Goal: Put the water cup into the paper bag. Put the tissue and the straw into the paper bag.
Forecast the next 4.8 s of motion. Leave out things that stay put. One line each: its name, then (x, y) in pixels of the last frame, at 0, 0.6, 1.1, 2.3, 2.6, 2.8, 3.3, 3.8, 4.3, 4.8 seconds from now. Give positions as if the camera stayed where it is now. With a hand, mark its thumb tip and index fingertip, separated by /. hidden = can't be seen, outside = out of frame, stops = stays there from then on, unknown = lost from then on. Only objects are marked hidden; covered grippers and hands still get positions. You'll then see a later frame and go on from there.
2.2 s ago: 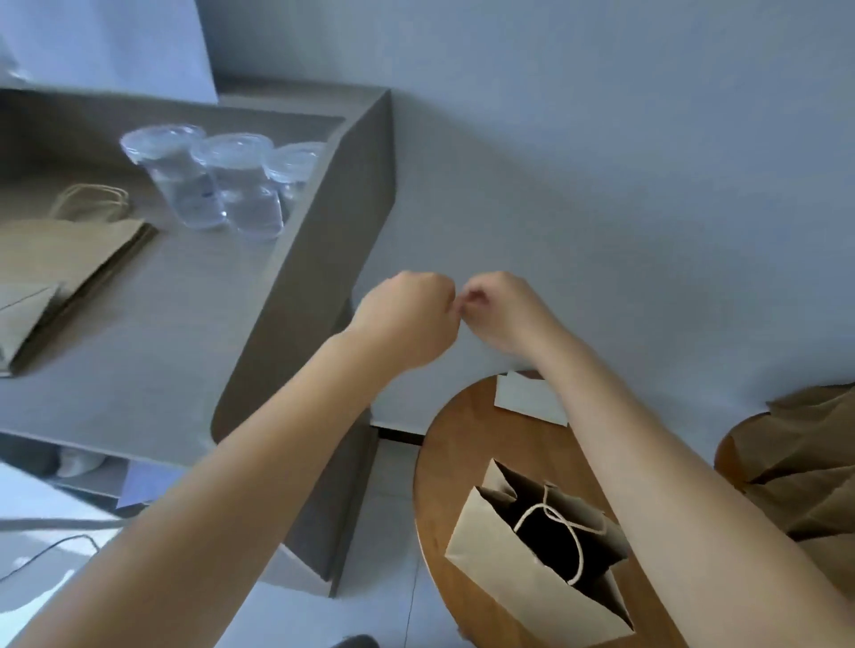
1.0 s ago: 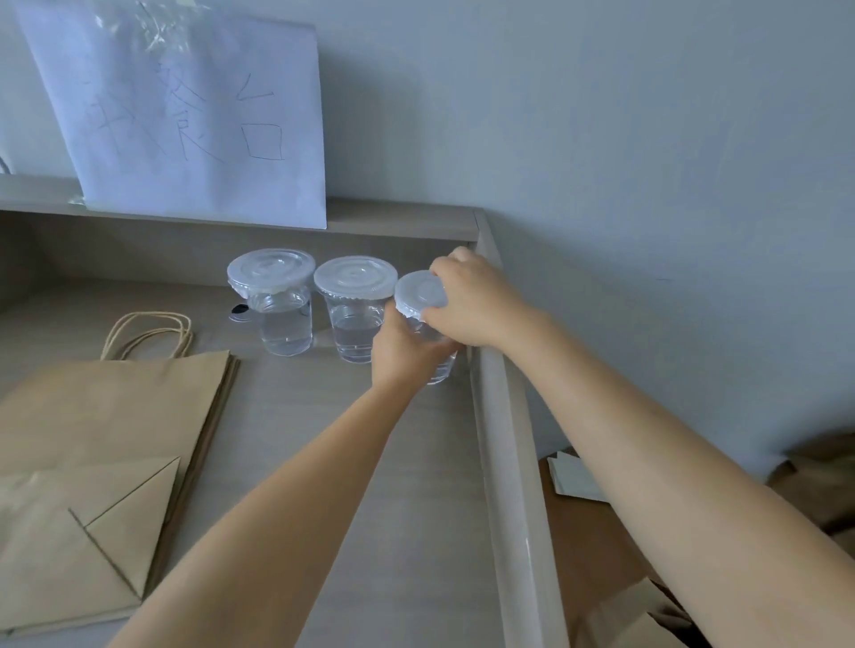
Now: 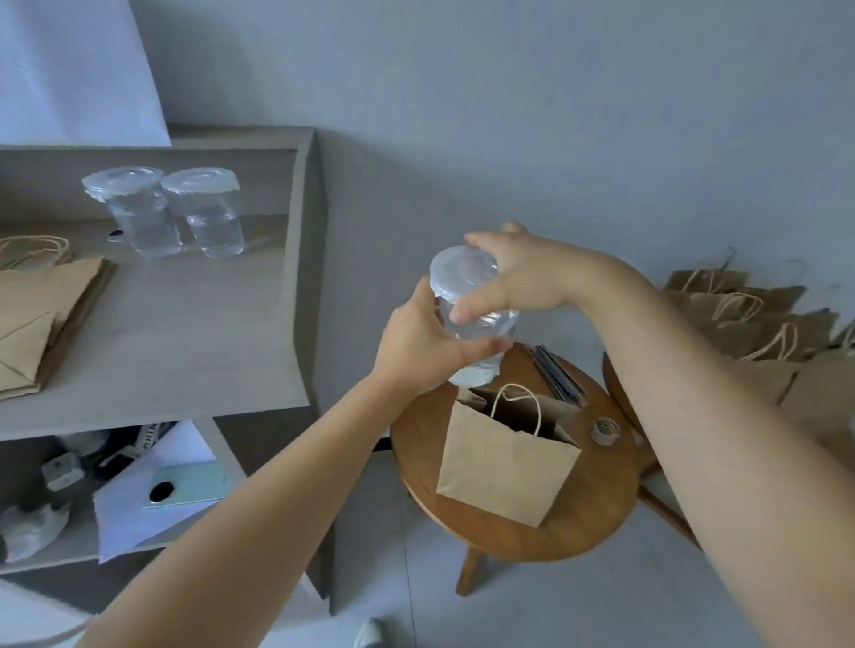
clear lidded water cup: (474, 315) (565, 359) (581, 364) (537, 430) (527, 431) (509, 437) (504, 480) (499, 476) (519, 459) (519, 459)
brown paper bag: (508, 454) (508, 454) (517, 470) (510, 476) (507, 478) (510, 483) (519, 492) (510, 484) (497, 491) (497, 491)
left hand: (510, 339)/(464, 281) (484, 367)/(489, 369) (512, 439)/(516, 395) (491, 471)/(500, 401) (479, 444)/(496, 402) (491, 447)/(503, 401) (488, 460)/(498, 401) (496, 464)/(497, 399) (496, 386)/(497, 381) (462, 344)/(455, 342)
right hand: (444, 313)/(462, 231) (550, 365)/(576, 308) (567, 369)/(598, 321) (523, 434)/(545, 400) (515, 448)/(531, 401) (499, 458)/(520, 410) (504, 500)/(519, 456) (501, 490)/(512, 448) (525, 396)/(537, 408) (505, 344)/(499, 347)

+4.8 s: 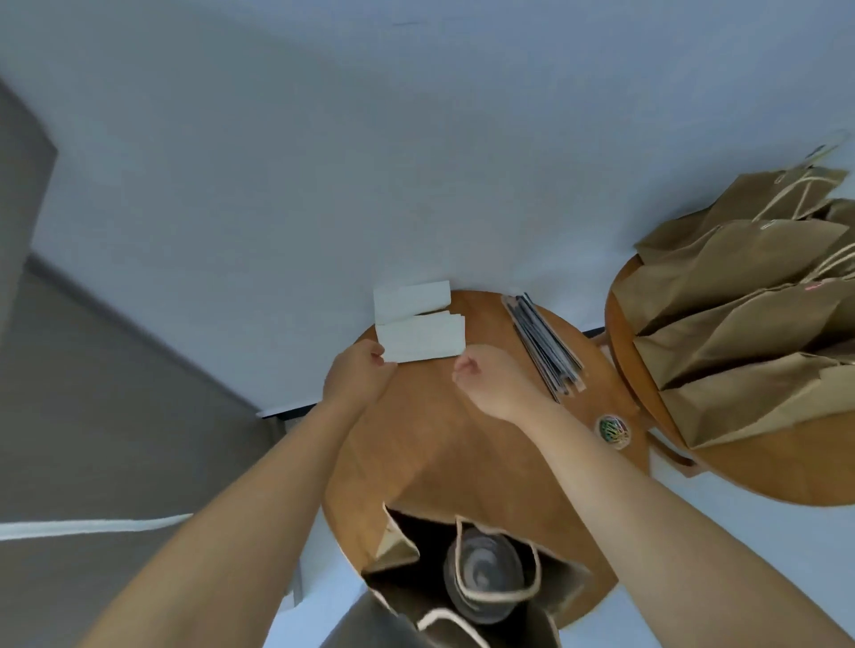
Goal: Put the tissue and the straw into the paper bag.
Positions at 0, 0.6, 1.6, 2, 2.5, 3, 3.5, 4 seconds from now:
brown paper bag: (468, 581) (468, 581) (468, 581) (468, 581) (468, 581) (468, 581) (468, 581) (460, 522)
white tissue: (413, 301) (420, 293) (481, 380) (482, 382) (497, 363) (528, 400) (584, 523) (610, 605)
wrapped black straw: hidden hidden hidden (512, 358) (490, 379) (512, 432) (556, 583) (590, 637)
left hand: (391, 357)/(381, 345) (402, 306)/(401, 306) (479, 369)/(484, 364) (479, 371)/(482, 367) (498, 359)/(503, 358) (533, 404)/(534, 410) (434, 538)/(439, 560) (442, 647)/(460, 487)
right hand: (459, 366)/(450, 367) (432, 336)/(431, 343) (538, 382)/(547, 382) (513, 394)/(516, 398) (498, 381)/(515, 374) (517, 399)/(518, 393) (587, 540)/(620, 553) (625, 624)/(658, 607)

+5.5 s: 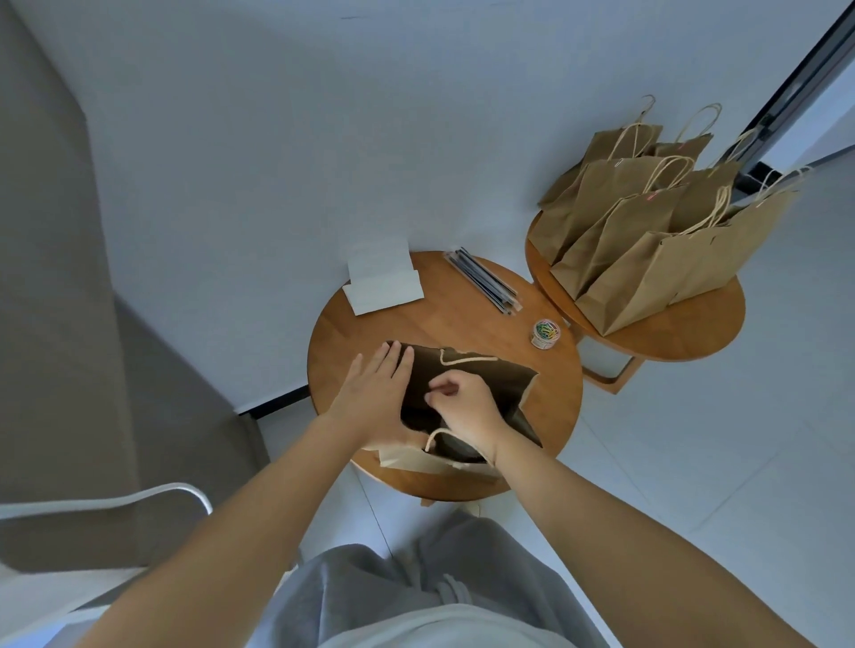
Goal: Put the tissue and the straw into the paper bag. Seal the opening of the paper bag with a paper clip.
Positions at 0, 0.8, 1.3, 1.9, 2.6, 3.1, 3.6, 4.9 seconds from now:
brown paper bag: (461, 414) (460, 428) (458, 425) (481, 425) (481, 425) (481, 425) (481, 425) (462, 436)
green paper clip: hidden hidden hidden hidden hidden hidden (527, 302) (499, 393)
left hand: (436, 430)/(413, 342) (455, 397)/(453, 372) (476, 388)/(467, 379) (543, 311)/(538, 327) (530, 338)/(527, 344) (524, 335)/(522, 339) (497, 319)/(501, 323) (472, 396)/(461, 398)
right hand: (425, 393)/(422, 384) (526, 405)/(529, 386) (540, 383)/(532, 383) (573, 334)/(570, 336) (547, 332)/(546, 328) (547, 324)/(548, 322) (525, 306)/(524, 292) (515, 383)/(503, 384)

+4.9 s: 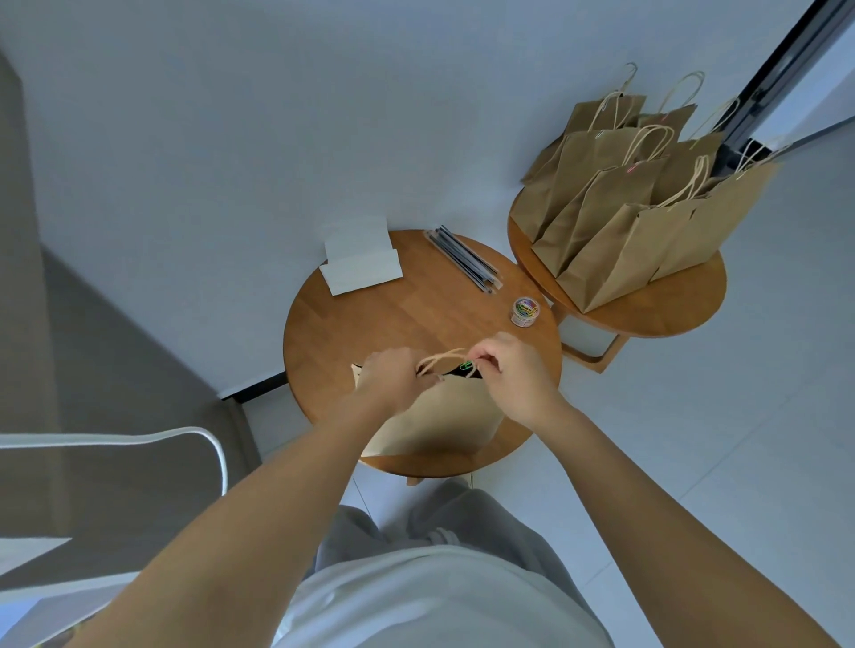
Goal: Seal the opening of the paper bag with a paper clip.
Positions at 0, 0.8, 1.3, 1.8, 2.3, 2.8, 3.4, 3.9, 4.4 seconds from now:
brown paper bag: (434, 412) (430, 413) (429, 412) (428, 410) (428, 409) (427, 409) (425, 408) (432, 405) (465, 389)
green paper clip: (466, 366) (442, 364) (433, 362) (427, 360) (423, 359) hidden hidden (420, 360) (482, 339)
left hand: (440, 370)/(430, 373) (436, 364)/(424, 372) (424, 365)/(416, 373) (419, 361)/(413, 365) (417, 357)/(410, 364) (410, 359)/(399, 367) (400, 357)/(393, 370) (389, 362)/(393, 376) (456, 328)/(461, 333)
right hand: (480, 356)/(469, 357) (449, 351)/(441, 339) (439, 350)/(427, 343) (426, 347)/(415, 339) (420, 342)/(409, 337) (416, 348)/(400, 348) (409, 345)/(407, 352) (480, 368)/(479, 356) (544, 352)/(549, 350)

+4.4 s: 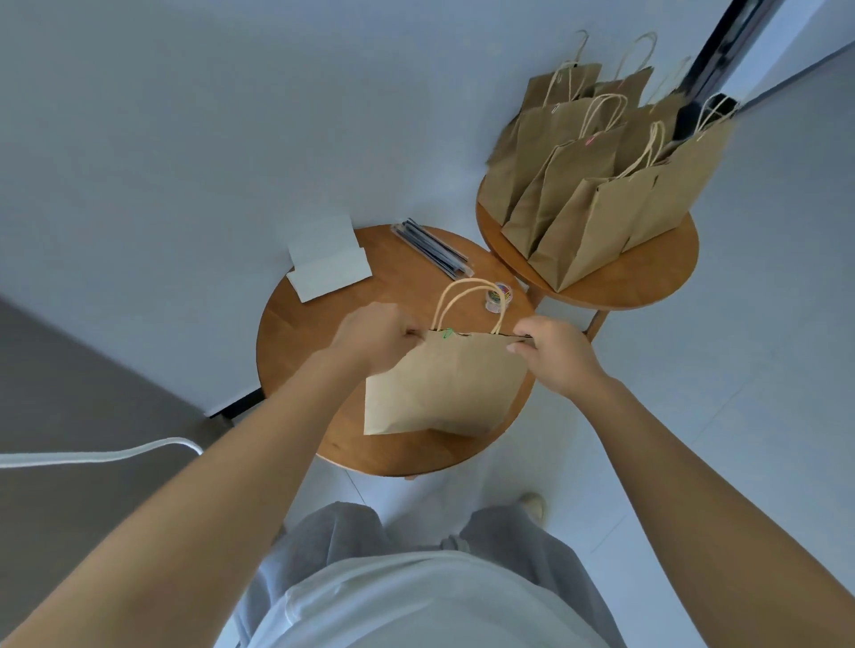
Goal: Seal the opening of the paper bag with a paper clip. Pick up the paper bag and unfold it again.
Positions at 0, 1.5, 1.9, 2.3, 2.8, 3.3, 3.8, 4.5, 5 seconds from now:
brown paper bag: (444, 382) (673, 243) (675, 242) (662, 249) stops
green paper clip: (446, 334) (694, 194) (694, 198) hidden hidden hidden hidden hidden hidden
left hand: (419, 326)/(426, 329) (680, 195)/(676, 210) (670, 204)/(663, 208) (674, 184)/(660, 188) (508, 374)/(494, 373) outside outside unknown
right hand: (510, 340)/(517, 337) (729, 179)/(727, 187) (741, 167)/(720, 158) (736, 152)/(717, 162) (534, 346)/(507, 346) outside outside unknown

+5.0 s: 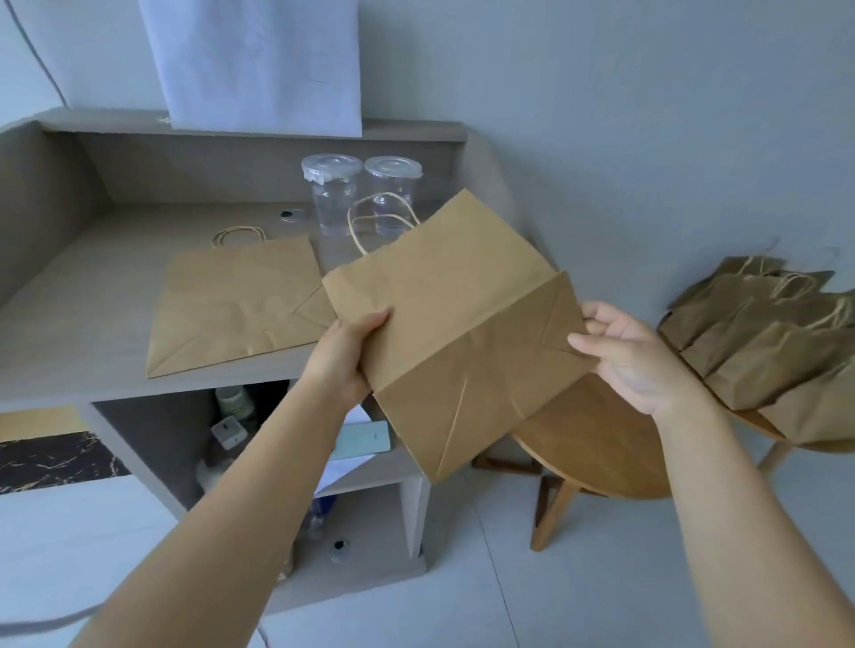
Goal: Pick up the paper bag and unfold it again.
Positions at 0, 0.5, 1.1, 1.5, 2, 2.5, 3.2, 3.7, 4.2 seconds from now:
brown paper bag: (452, 327) (632, 399) (684, 428) (675, 437) (650, 451) (624, 428) (624, 422) (633, 423) (641, 402)
left hand: (391, 312)/(394, 308) (615, 436)/(646, 449) (720, 540)/(703, 428) (724, 452)/(725, 435) (661, 436)/(660, 429) (560, 414)/(559, 399) (552, 400)/(550, 386) (571, 406)/(573, 399) (597, 386)/(597, 385)
right hand: (560, 342)/(554, 320) (679, 328)/(632, 362) (730, 437)/(740, 438) (702, 448)/(691, 443) (667, 455)/(660, 455) (707, 449)/(711, 447) (725, 453)/(734, 454) (691, 423)/(691, 431) (684, 399)/(684, 402)

